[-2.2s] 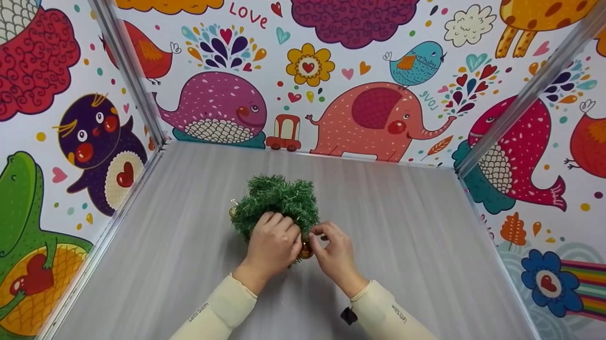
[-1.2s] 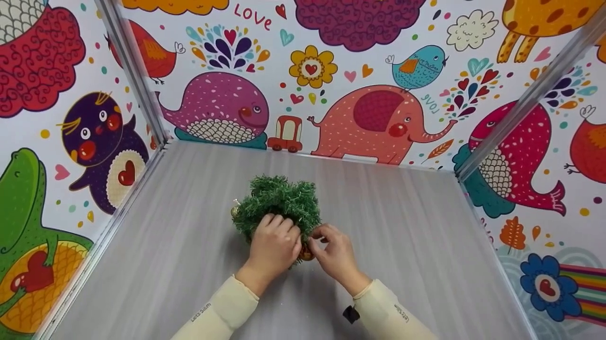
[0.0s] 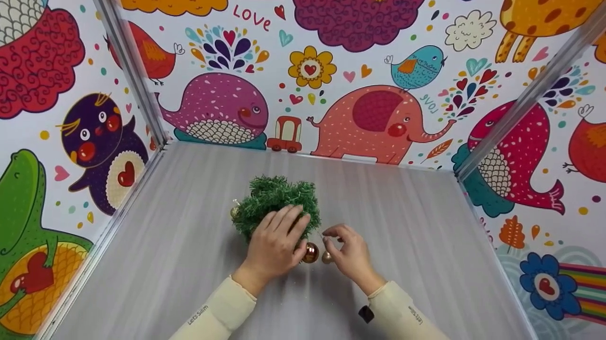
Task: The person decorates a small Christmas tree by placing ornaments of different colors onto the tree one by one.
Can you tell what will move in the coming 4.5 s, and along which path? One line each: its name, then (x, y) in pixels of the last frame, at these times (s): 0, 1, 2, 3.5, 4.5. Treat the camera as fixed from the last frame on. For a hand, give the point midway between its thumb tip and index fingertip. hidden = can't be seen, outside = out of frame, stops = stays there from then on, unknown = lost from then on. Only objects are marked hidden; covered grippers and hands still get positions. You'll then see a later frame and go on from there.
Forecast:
left hand: (306, 231) (308, 229) (302, 230) (292, 234) (298, 230)
right hand: (324, 241) (325, 257) stops

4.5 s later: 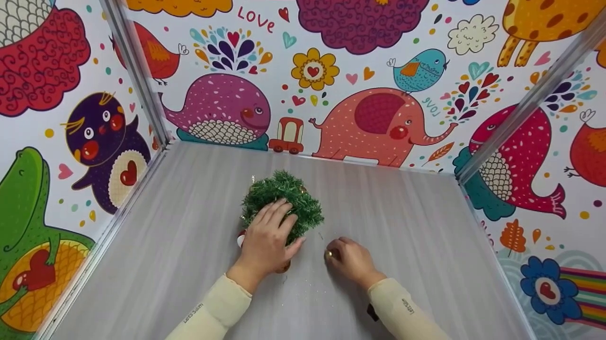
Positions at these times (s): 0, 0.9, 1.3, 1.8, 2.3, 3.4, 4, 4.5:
small gold ball ornament: (329, 254) (330, 254) (330, 254) (331, 254) (331, 254) (334, 235) (322, 226) (314, 225)
left hand: (300, 231) (294, 221) (289, 224) (284, 226) (279, 227) (279, 226) (286, 227) (300, 241)
right hand: (329, 257) (329, 257) (329, 257) (329, 257) (329, 257) (331, 239) (322, 230) (315, 230)

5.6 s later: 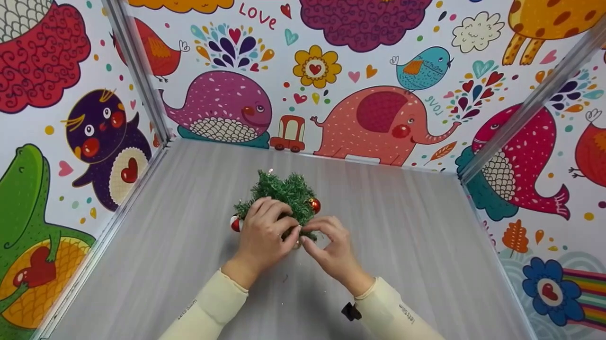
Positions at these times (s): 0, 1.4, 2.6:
small gold ball ornament: (297, 243) (305, 225) (299, 232)
left hand: (297, 228) (299, 215) (296, 219)
right hand: (302, 238) (310, 218) (304, 228)

